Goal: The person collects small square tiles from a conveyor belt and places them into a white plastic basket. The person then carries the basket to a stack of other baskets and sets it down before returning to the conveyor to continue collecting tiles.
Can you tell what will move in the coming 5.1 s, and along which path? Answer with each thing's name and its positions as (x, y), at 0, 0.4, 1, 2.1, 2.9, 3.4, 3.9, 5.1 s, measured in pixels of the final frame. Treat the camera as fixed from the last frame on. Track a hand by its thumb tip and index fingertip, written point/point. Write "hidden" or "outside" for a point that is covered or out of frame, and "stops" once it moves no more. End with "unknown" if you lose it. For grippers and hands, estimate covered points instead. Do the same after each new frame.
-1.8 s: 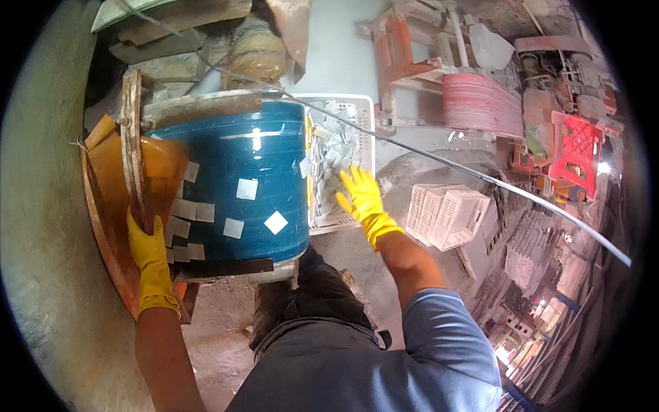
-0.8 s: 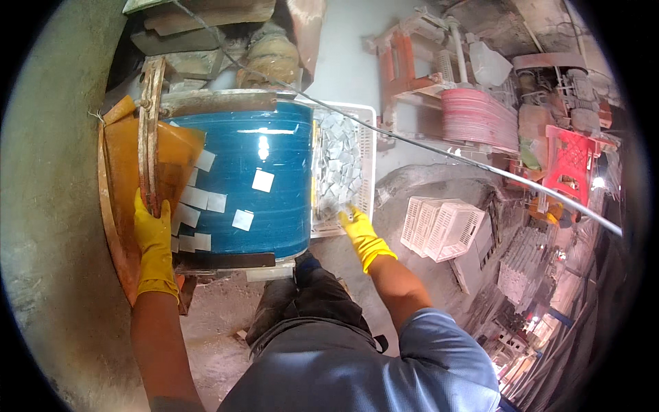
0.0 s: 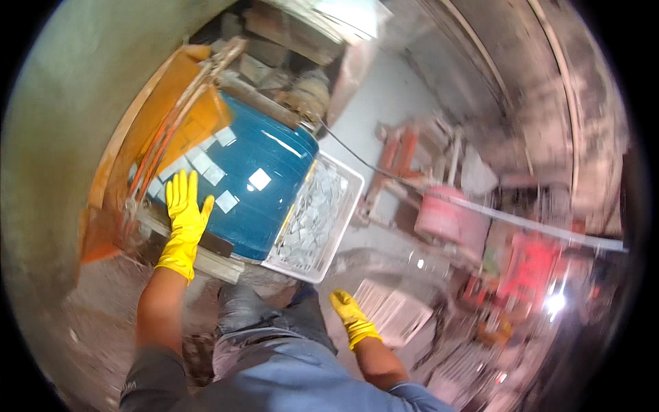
yellow rectangular board: (291, 209) (291, 209) (291, 209) (291, 209) (291, 209) (285, 196) (323, 209) (459, 192)
bunch of small square tiles: (198, 165) (198, 165) (188, 163) (194, 158) (294, 213) hidden hidden hidden
left hand: (206, 193)/(188, 170) (200, 188)/(174, 174) (213, 189)/(183, 176) (152, 153)/(142, 146) (308, 227)/(285, 220) (276, 232)/(261, 232) (309, 263)/(293, 257) (303, 317)/(291, 309)
right hand: (329, 296)/(332, 290) (303, 202)/(304, 184) (170, 109)/(167, 99) (169, 115)/(161, 100) (311, 207)/(297, 192) (306, 163)/(303, 151) (347, 170)/(341, 157) (472, 226)/(474, 219)

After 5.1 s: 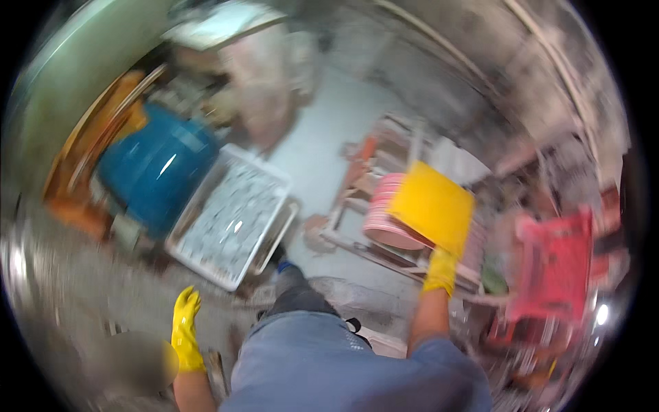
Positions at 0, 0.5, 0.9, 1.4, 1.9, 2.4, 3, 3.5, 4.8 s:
white plastic basket filled with tiles: (229, 216) (229, 216) (229, 216) (232, 213) (230, 218) (227, 218) (229, 218) (235, 221) (236, 255)
yellow rectangular board: (432, 208) (455, 232) stops
left hand: (195, 295)/(193, 287) (242, 368)/(237, 372) (250, 301)/(247, 304) (228, 269)/(227, 275) (226, 266)/(223, 271) (227, 284)/(226, 288) (239, 289)/(238, 294) (235, 284)/(234, 290) (317, 260)/(325, 262)
right hand: (444, 243)/(448, 237) (394, 254)/(387, 258) (294, 200)/(294, 200) (273, 158)/(280, 152) (274, 153)/(280, 155) (275, 152)/(278, 150) (254, 147)/(251, 145) (253, 145)/(247, 142) (171, 223)/(167, 220)

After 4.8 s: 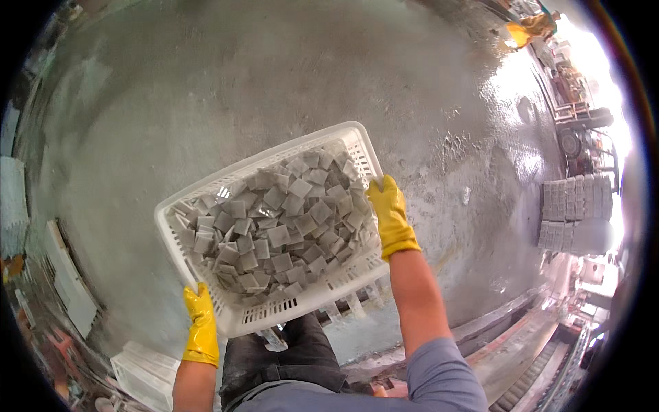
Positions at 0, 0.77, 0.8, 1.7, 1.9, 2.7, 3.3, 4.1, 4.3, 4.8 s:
white plastic basket filled with tiles: (276, 227) (286, 245) (286, 244) (271, 250) (273, 251) (265, 267) (263, 312) (192, 356) (192, 356) hidden
left hand: (204, 282)/(196, 285) (214, 300)/(207, 305) (214, 300)/(208, 305) (222, 312)/(211, 302) (231, 369)/(227, 364) outside outside/(257, 411) outside/(273, 410) (283, 408)/(287, 406) outside/(250, 409)
right hand: (373, 189)/(380, 186) (380, 209)/(388, 213) (381, 210)/(389, 213) (345, 235)/(358, 213) (316, 295)/(319, 275) (301, 290)/(308, 277) (277, 323)/(284, 308) (234, 316)/(241, 310) (175, 303)/(177, 293) (151, 373)/(152, 368)

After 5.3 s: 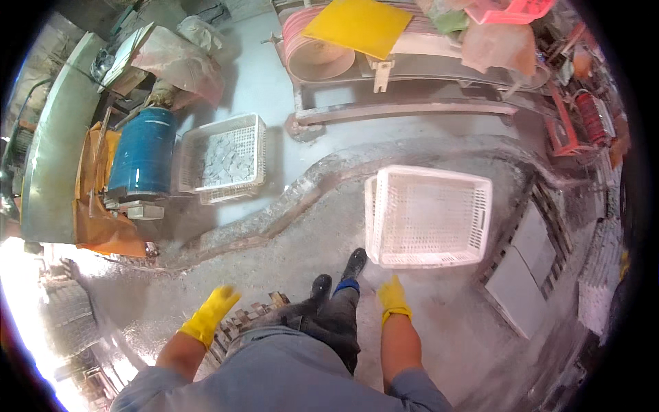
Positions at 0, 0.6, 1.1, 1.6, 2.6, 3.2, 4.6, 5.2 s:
yellow rectangular board: (357, 26) (357, 26) (357, 26) (357, 26) (357, 26) (357, 26) (222, 138) (196, 160)
empty white plastic basket: (432, 217) (433, 204) (395, 203) (239, 167) (213, 154) (203, 151) stops
left hand: (239, 300)/(234, 295) (232, 330)/(230, 331) (168, 227)/(155, 218) (144, 167)/(132, 164) (145, 168)/(132, 162) (144, 172)/(131, 168) (133, 179)/(123, 176) (134, 182)/(123, 175)
right hand: (379, 286)/(383, 280) (414, 254)/(406, 260) (396, 267)/(394, 265) (281, 220)/(288, 220) (255, 195)/(263, 196) (360, 77)/(360, 77) (226, 176)/(217, 179) (201, 178)/(194, 186)

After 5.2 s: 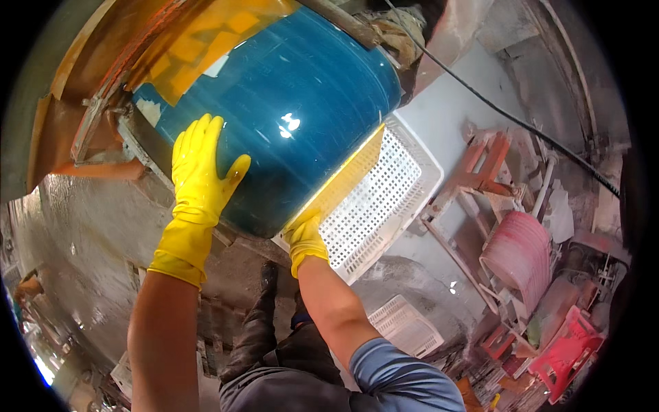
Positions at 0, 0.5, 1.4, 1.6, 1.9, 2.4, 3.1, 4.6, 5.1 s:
left hand: (237, 157)/(222, 118) (243, 160)/(220, 121) (249, 153)/(223, 117) (250, 148)/(235, 119) (213, 218)/(204, 182) (185, 372)/(184, 372) (95, 291)/(96, 286) (35, 193)/(39, 196) (29, 164)/(31, 167)
right hand: (316, 196)/(295, 187) (312, 197)/(290, 187) (299, 173)/(327, 165) (278, 149)/(323, 148) (288, 144)/(333, 149) (289, 137)/(331, 145) (205, 187)/(226, 173) unknown

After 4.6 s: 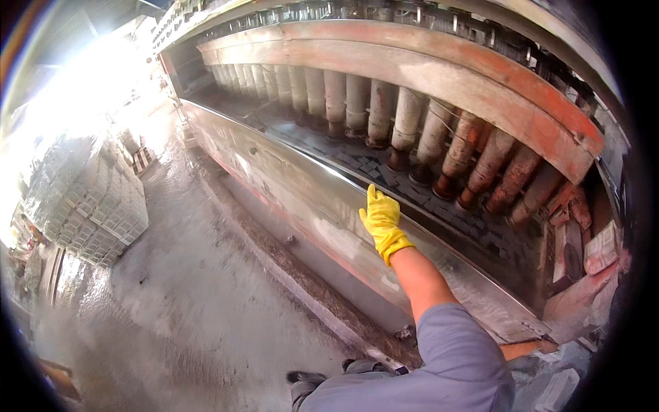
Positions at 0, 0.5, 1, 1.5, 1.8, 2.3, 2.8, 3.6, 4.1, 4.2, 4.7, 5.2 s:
left hand: (267, 397)/(267, 399) (201, 340)/(202, 345) (166, 264)/(167, 266) (155, 250)/(156, 254) (142, 225)/(143, 229) (155, 179)/(156, 182) (178, 111)/(181, 108) (218, 120)/(224, 115) (216, 117)/(222, 110) stops
right hand: (362, 211)/(373, 186) (359, 183)/(369, 179) (314, 151)/(320, 145) (214, 119)/(220, 111) (220, 112)/(228, 117) (232, 116)/(235, 123) (215, 113)/(216, 118) (203, 115)/(205, 118) (203, 118)/(206, 121) (203, 117)/(206, 121) (203, 113)/(205, 116) (204, 106)/(206, 108)

